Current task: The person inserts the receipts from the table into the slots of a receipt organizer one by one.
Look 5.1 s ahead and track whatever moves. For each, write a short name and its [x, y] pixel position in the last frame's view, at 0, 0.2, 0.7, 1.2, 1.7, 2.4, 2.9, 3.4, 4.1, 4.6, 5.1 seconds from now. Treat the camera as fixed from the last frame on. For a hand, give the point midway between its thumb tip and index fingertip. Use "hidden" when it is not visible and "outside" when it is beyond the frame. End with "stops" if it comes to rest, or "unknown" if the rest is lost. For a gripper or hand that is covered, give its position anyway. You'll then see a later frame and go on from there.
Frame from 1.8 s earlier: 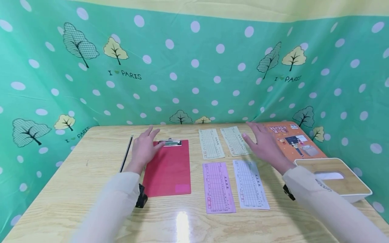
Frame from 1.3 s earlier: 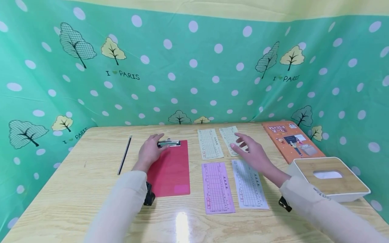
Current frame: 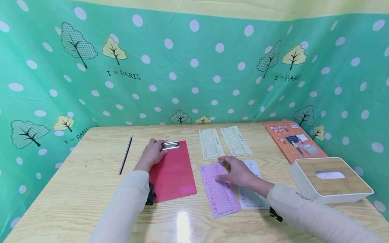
pink receipt: [219, 189] [219, 189] [219, 189] [220, 189] [219, 189] [220, 188] [220, 185] [218, 183] [215, 182] [217, 180] [218, 173]
right hand: [216, 170] [219, 173] [219, 178] [219, 179] [218, 180] [218, 180] [220, 183] [219, 184] [214, 183] [221, 176] [222, 177]

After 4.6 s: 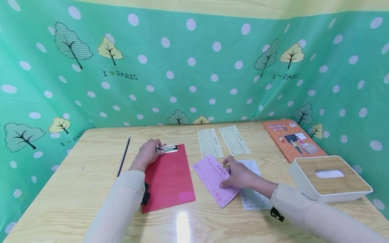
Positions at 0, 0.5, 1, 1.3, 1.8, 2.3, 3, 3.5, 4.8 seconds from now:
red clipboard: [167, 175] [167, 176] [168, 176] [169, 176] [171, 176] [172, 177] [173, 179] stops
pink receipt: [216, 181] [217, 173] [218, 173] [214, 166] [200, 161] [188, 180] [179, 172] [176, 170] [173, 163]
right hand: [220, 176] [221, 177] [224, 178] [224, 167] [209, 160] [197, 172] [188, 165] [185, 164] [183, 156]

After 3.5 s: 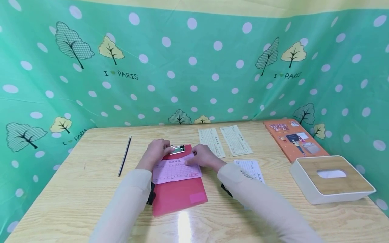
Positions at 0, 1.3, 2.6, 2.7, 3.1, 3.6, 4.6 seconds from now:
pink receipt: [177, 169] [174, 163] [173, 160] stops
right hand: [186, 163] [184, 155] stops

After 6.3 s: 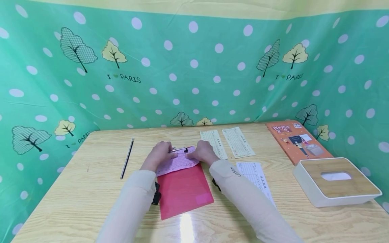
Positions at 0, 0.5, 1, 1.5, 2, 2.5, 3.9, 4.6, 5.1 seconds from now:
white receipt: [256, 180] [256, 180] [256, 180] [256, 180] [256, 180] [256, 180] [258, 181] [258, 177] [242, 165]
right hand: [188, 156] [189, 156] [211, 150] [239, 158] [258, 168] [261, 177] [258, 186] [262, 177] [245, 164]

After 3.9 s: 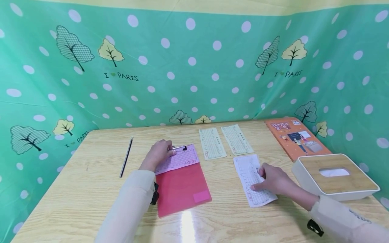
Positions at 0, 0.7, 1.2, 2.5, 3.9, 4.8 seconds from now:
white receipt: [255, 180] [256, 177] [239, 166] [184, 168] [177, 169] [175, 165]
right hand: [256, 184] [260, 175] [244, 162] [186, 160] [187, 157] [187, 157]

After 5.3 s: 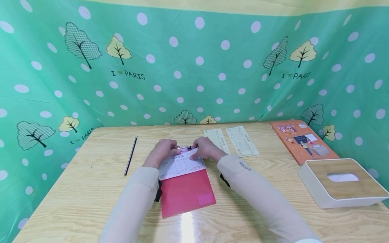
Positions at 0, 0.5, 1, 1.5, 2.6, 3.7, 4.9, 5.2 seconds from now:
right hand: [189, 156] [190, 155] [189, 153] [191, 151] [190, 150] [191, 150] [198, 145] [217, 141]

